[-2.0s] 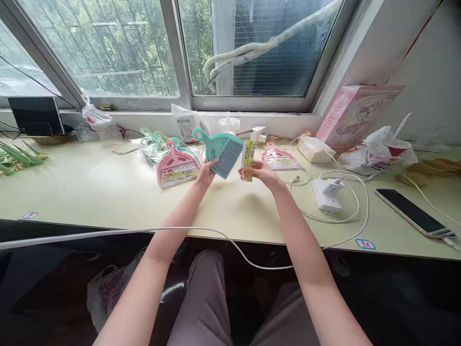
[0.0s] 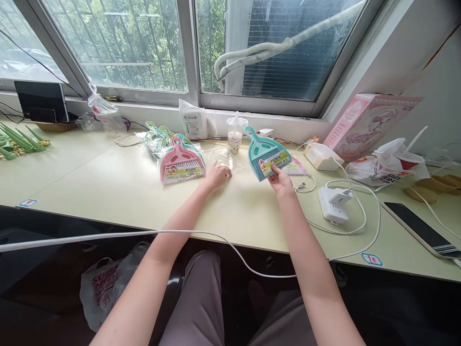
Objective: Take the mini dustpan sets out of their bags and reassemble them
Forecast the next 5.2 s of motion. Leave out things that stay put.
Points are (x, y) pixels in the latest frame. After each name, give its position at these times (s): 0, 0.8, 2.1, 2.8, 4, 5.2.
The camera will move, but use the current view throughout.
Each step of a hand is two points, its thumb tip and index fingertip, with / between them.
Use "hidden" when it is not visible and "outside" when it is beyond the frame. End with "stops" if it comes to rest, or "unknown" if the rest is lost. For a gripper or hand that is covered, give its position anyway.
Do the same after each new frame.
teal mini dustpan with brush: (267, 156) (262, 174) (248, 160) (255, 151) (257, 150) (250, 151)
yellow label card: (276, 162) (273, 173) (256, 165) (260, 164) (258, 164) (255, 162)
clear plastic bag: (220, 160) (223, 170) (238, 153) (249, 145) (255, 146) (251, 149)
left hand: (228, 177)/(232, 179) (232, 178)/(233, 172) (240, 169)/(242, 167) (248, 166)/(251, 166) (254, 170)/(234, 153) (250, 173)/(245, 163)
right hand: (270, 161)/(270, 162) (270, 176)/(274, 173) (253, 164)/(256, 164) (256, 162)/(259, 164) (257, 161)/(261, 161) (257, 161)/(262, 154)

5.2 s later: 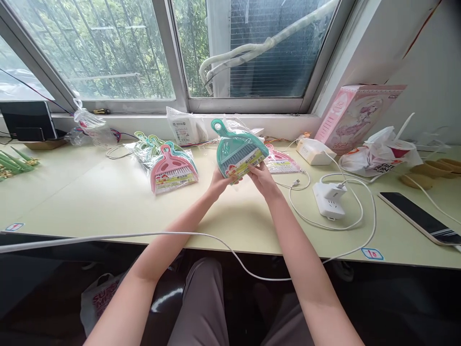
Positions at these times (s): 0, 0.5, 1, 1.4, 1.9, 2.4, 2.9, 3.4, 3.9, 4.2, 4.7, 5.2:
teal mini dustpan with brush: (239, 153) (252, 148) (241, 157) (230, 155) (228, 167) (233, 167) (237, 161) (244, 159) (242, 157) (240, 159) (197, 176) (173, 168)
yellow label card: (245, 164) (254, 160) (245, 167) (235, 163) (231, 169) (234, 174) (239, 170) (244, 167) (242, 165) (239, 168) (198, 190) (174, 179)
clear plastic bag: (239, 151) (251, 150) (241, 159) (231, 157) (228, 171) (233, 170) (237, 163) (243, 160) (242, 158) (239, 160) (197, 178) (173, 170)
left hand: (241, 175)/(236, 165) (247, 192)/(251, 175) (240, 175)/(237, 168) (227, 170)/(223, 159) (220, 168)/(223, 168) (228, 180)/(226, 173) (237, 179)/(232, 165) (237, 172)/(217, 151) (231, 166)/(234, 166) (228, 167)/(218, 160) (188, 194)/(183, 188) (161, 185)/(148, 182)
right hand: (247, 163)/(252, 155) (255, 164)/(264, 153) (243, 168)/(252, 161) (244, 169)/(243, 167) (245, 167)/(242, 170) (246, 165)/(247, 167) (251, 164)/(252, 162) (257, 163)/(260, 162) (256, 164)/(259, 162) (255, 164)/(258, 163) (231, 181)/(228, 176) (275, 169)/(270, 163)

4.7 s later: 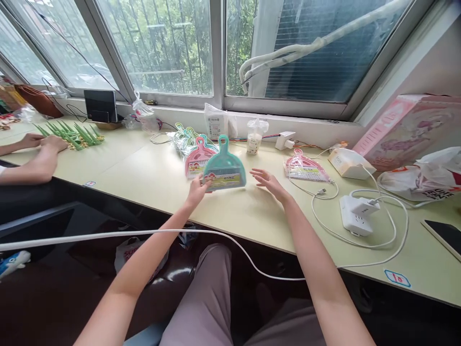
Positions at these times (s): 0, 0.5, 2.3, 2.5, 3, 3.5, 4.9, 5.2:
teal mini dustpan with brush: (225, 167) (204, 158) (212, 161) stops
yellow label card: (224, 180) (204, 168) (211, 171) stops
clear plastic bag: (225, 169) (204, 159) (212, 162) stops
pink mini dustpan: (305, 167) (307, 165) hidden (267, 151) (261, 156) (271, 154) (262, 160) (290, 147)
pink mini brush: (304, 165) (306, 163) hidden (268, 148) (261, 153) (271, 151) (262, 158) (291, 144)
yellow label card: (307, 173) (312, 172) hidden (269, 160) (264, 165) (272, 165) (269, 168) (295, 158)
clear plastic bag: (306, 168) (307, 166) hidden (267, 152) (262, 157) (271, 155) (251, 146) (226, 129)
left hand: (215, 181)/(211, 176) (192, 170)/(182, 166) unknown
right hand: (255, 176)/(253, 171) (300, 173)/(297, 166) (281, 169)/(280, 156) (273, 169)/(271, 165) (272, 165)/(269, 171) (275, 167)/(277, 169) (270, 170)/(271, 168) (293, 163)/(293, 159)

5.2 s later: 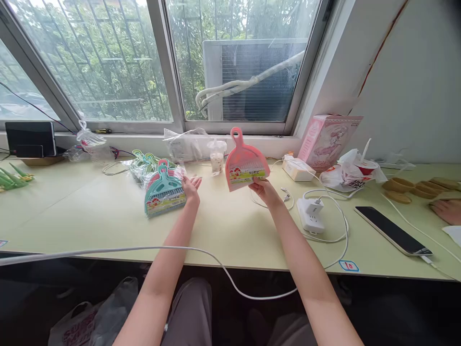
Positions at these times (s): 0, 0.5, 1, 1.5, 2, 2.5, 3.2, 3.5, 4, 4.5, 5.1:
pink mini dustpan: (246, 164) (253, 160) (233, 170) (225, 168) (245, 177) (243, 177) (230, 182) (228, 222) (227, 223) (222, 195) (235, 193)
pink mini brush: (245, 162) (252, 158) (232, 168) (227, 165) (249, 174) (252, 177) (261, 193) (265, 200) (264, 211) (263, 194) (236, 192)
yellow label card: (248, 175) (252, 172) (238, 187) (247, 194) (260, 202) stops
clear plastic bag: (186, 154) (195, 170) hidden hidden hidden hidden hidden hidden hidden hidden hidden
left hand: (182, 176)/(182, 173) (202, 177)/(192, 167) (216, 174)/(224, 177) (225, 181)/(223, 179) (239, 189)/(239, 182) (241, 189)/(240, 182) (218, 178)/(219, 175) (221, 195)/(219, 197) (227, 206)/(227, 204) (215, 181)/(215, 183) (232, 181)/(235, 178)

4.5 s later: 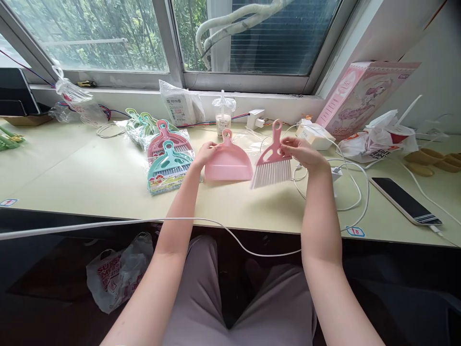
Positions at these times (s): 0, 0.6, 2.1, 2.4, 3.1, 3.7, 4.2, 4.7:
pink mini dustpan: (228, 161) (244, 159) (233, 139) (230, 139) (234, 137) (242, 139) (247, 138) (281, 127)
pink mini brush: (274, 161) (244, 158) (232, 138) (230, 138) (233, 135) (240, 138) (245, 137) (280, 125)
yellow label card: (281, 165) (281, 165) (279, 166) (283, 168) (244, 146) (247, 148) (255, 146) (293, 134)
left hand: (220, 146)/(220, 149) (242, 145)/(243, 143) (231, 143)/(222, 131) (230, 142)/(220, 129) (234, 142)/(221, 129) (246, 152)/(229, 130) (227, 138)/(232, 135) (244, 157)/(248, 158)
right hand: (275, 147)/(275, 148) (249, 146)/(255, 138) (269, 166)/(280, 158) (276, 167)/(283, 160) (246, 146)/(253, 144) (250, 150)/(261, 151) (251, 145)/(255, 145) (281, 137)/(282, 136)

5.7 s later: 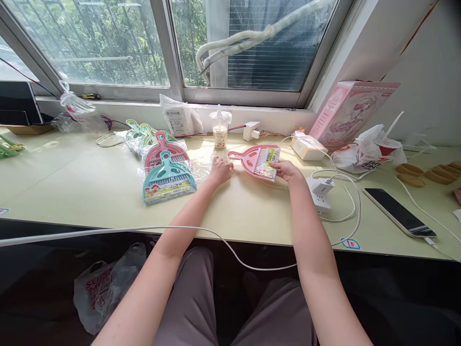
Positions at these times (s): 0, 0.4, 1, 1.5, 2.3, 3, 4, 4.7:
pink mini dustpan: (259, 161) (259, 165) (254, 160) (248, 156) (253, 150) (251, 155) (244, 147) (253, 142)
pink mini brush: (257, 161) (258, 164) (253, 159) (246, 155) (252, 150) (249, 154) (242, 146) (252, 141)
yellow label card: (272, 163) (271, 165) (266, 160) (258, 158) (264, 153) (261, 156) (253, 155) (257, 154)
clear plastic bag: (215, 170) (215, 166) (215, 151) (221, 139) (221, 140) (221, 139) (225, 128) (249, 137)
left hand: (229, 171)/(233, 169) (229, 171)/(236, 163) (219, 157)/(224, 151) (223, 155)/(228, 145) (224, 158)/(222, 146) (220, 154)/(224, 142) (216, 140)/(202, 131) (245, 155)/(249, 153)
right hand: (268, 165)/(268, 161) (268, 168)/(270, 165) (262, 163)/(263, 160) (255, 157)/(257, 155) (259, 151)/(262, 151) (257, 155)/(259, 153) (250, 156)/(251, 155) (255, 152)/(258, 153)

